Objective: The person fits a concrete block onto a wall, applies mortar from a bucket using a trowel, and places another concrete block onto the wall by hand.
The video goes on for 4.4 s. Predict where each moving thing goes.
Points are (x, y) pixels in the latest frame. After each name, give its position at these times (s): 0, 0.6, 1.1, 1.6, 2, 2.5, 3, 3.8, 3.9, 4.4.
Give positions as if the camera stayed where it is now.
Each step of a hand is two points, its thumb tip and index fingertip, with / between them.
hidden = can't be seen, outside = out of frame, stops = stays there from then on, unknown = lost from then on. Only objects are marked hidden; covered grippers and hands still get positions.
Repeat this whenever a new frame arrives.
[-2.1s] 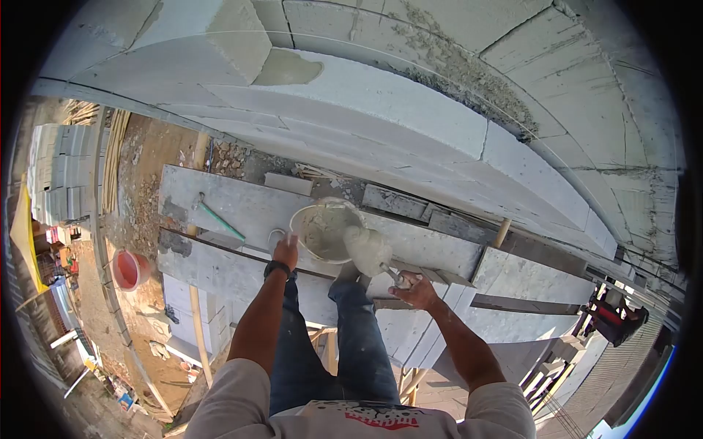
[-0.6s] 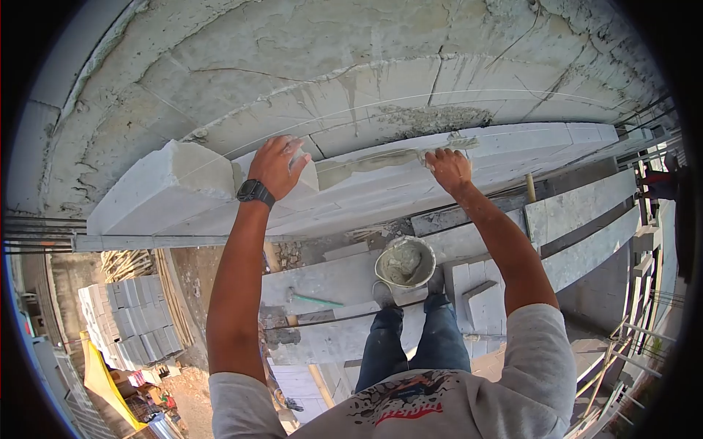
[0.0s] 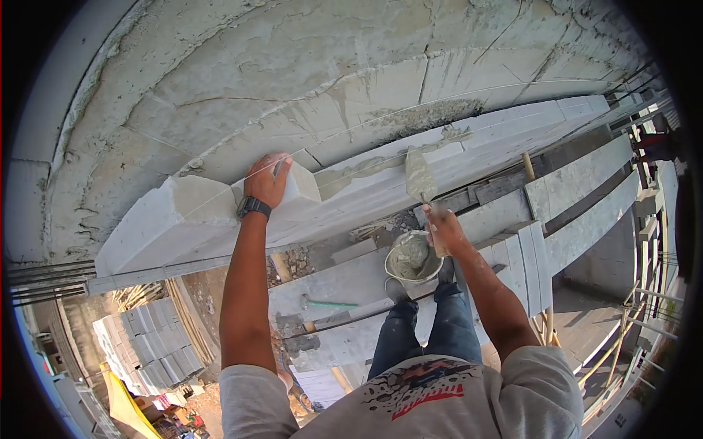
trowel with wooden handle: (422, 187) (380, 189) (465, 156) (421, 177) (432, 161) (459, 173) (378, 187) (459, 159) (451, 161) (346, 202)
right hand: (424, 208)/(428, 220) (389, 214)/(398, 206) (471, 183)/(480, 178) (430, 194)/(427, 204) (434, 200)/(431, 184) (463, 195)/(462, 207) (391, 219)/(394, 208) (454, 180)/(460, 186) (451, 182)/(452, 193) (358, 231)/(357, 223)

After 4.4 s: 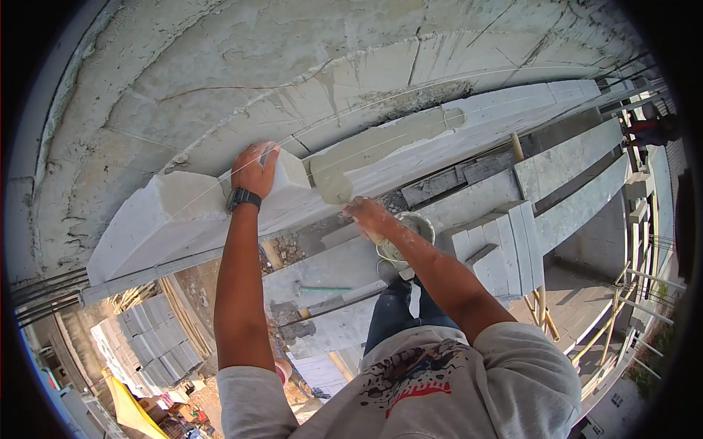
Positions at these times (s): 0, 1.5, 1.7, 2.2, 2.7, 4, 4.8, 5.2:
trowel with wooden handle: (336, 188) (441, 138) (453, 137) (485, 136) (484, 177) (417, 162) (415, 240) (409, 237)
left hand: (275, 148)/(270, 144) (275, 149)/(271, 145) (275, 148)/(271, 145) (276, 149)/(272, 146) (277, 148)/(272, 145) (276, 148)/(270, 145) (261, 145)/(258, 142) (240, 145)/(237, 144)
right hand: (350, 216)/(348, 209) (444, 165)/(453, 164) (454, 182)/(452, 161) (472, 162)/(484, 157) (472, 206)/(479, 200) (429, 190)/(436, 189) (423, 240)/(424, 245) (404, 248)/(405, 253)

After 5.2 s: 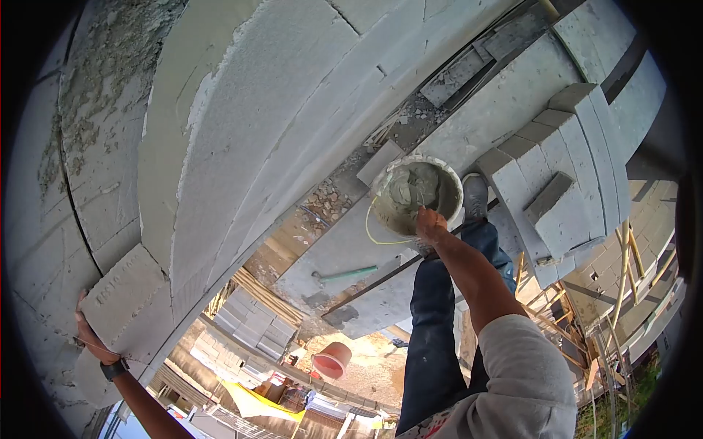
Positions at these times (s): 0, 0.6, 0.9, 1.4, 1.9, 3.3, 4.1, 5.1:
trowel with wooden handle: (421, 193) (437, 215) (528, 54) hidden hidden hidden hidden hidden
right hand: (415, 217)/(422, 220) (475, 255)/(468, 228) (629, 190)/(615, 126) unknown

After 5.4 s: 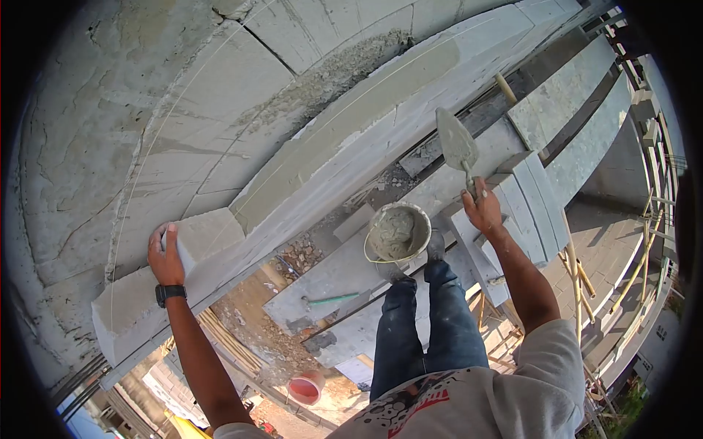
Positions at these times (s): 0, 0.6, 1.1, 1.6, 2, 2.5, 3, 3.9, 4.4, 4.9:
trowel with wooden handle: (459, 148) (406, 236) (388, 240) (399, 246) (285, 237) (247, 239) (241, 238) (246, 239) (260, 259) (254, 258)
left hand: (168, 228)/(167, 228) (160, 228)/(164, 224) (145, 231)/(151, 226) (164, 226)/(164, 225) stops
right hand: (464, 193)/(473, 182) (417, 237)/(417, 240) (384, 259)/(386, 259) (409, 284)/(410, 275) (313, 287)/(311, 266) (273, 292)/(273, 269) (263, 291)/(266, 263) (262, 291)/(266, 268) (276, 313)/(277, 290) (275, 311)/(277, 287)

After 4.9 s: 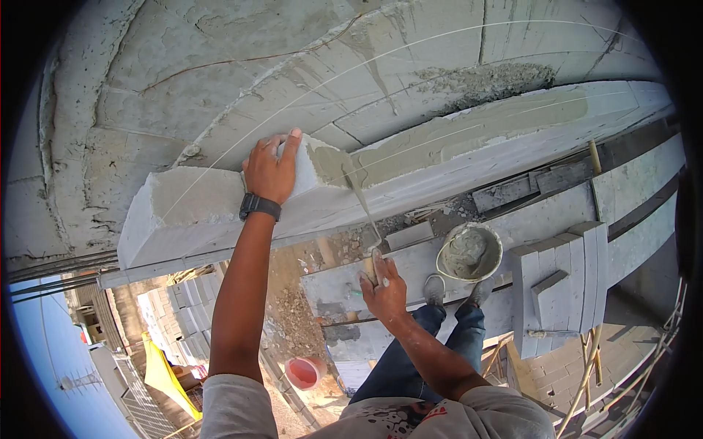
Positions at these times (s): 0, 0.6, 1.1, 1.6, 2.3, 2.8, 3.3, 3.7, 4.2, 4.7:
trowel with wooden handle: (366, 214) (355, 186) (358, 236) (376, 185) (386, 198) (353, 227) (356, 200) (347, 212) (337, 188) (426, 294)
right hand: (363, 277)/(377, 253) (351, 254)/(365, 228) (353, 303)/(365, 278) (393, 228)/(375, 226) (384, 257)/(392, 240) (345, 297)/(361, 265) (347, 269)/(363, 240) (358, 284)/(367, 253) (346, 259)/(353, 230) (419, 318)/(429, 300)

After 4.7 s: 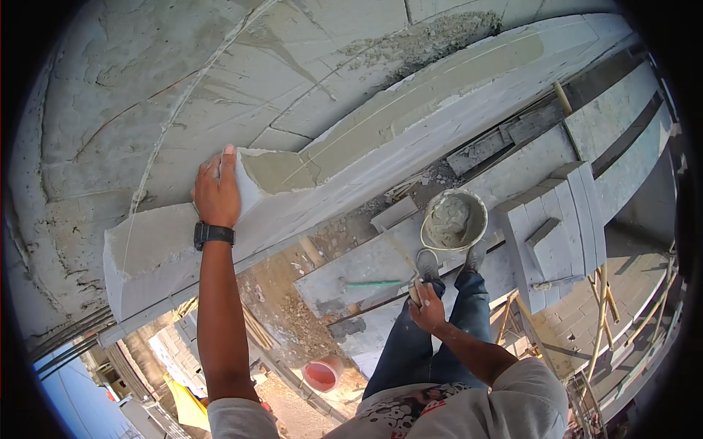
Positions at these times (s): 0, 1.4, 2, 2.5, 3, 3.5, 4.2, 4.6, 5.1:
trowel with wooden handle: (415, 274) (459, 232) stops
short cut concrete block: (549, 249) (566, 247) (581, 223) stops
machete: (558, 282) (558, 282) (564, 280) (580, 265) stops
long concrete block: (521, 258) (521, 258) (528, 256) (526, 256) (520, 256) (520, 260) (518, 322) (527, 313) (529, 317)
left hand: (229, 151)/(224, 155) (514, 281)/(506, 275) (524, 223)/(515, 204) (522, 232)/(517, 205) (520, 235)/(514, 208) (524, 232)/(513, 209) (508, 290)/(505, 269) (554, 344)/(561, 313) (546, 342)/(551, 314)
right hand: (412, 301)/(418, 281) (568, 269)/(550, 262) (552, 277)/(556, 285) (539, 269)/(556, 267) (522, 274)/(541, 264) (529, 285)/(542, 266) (527, 309)/(541, 297) (528, 302)/(533, 302) (530, 293)/(533, 289)

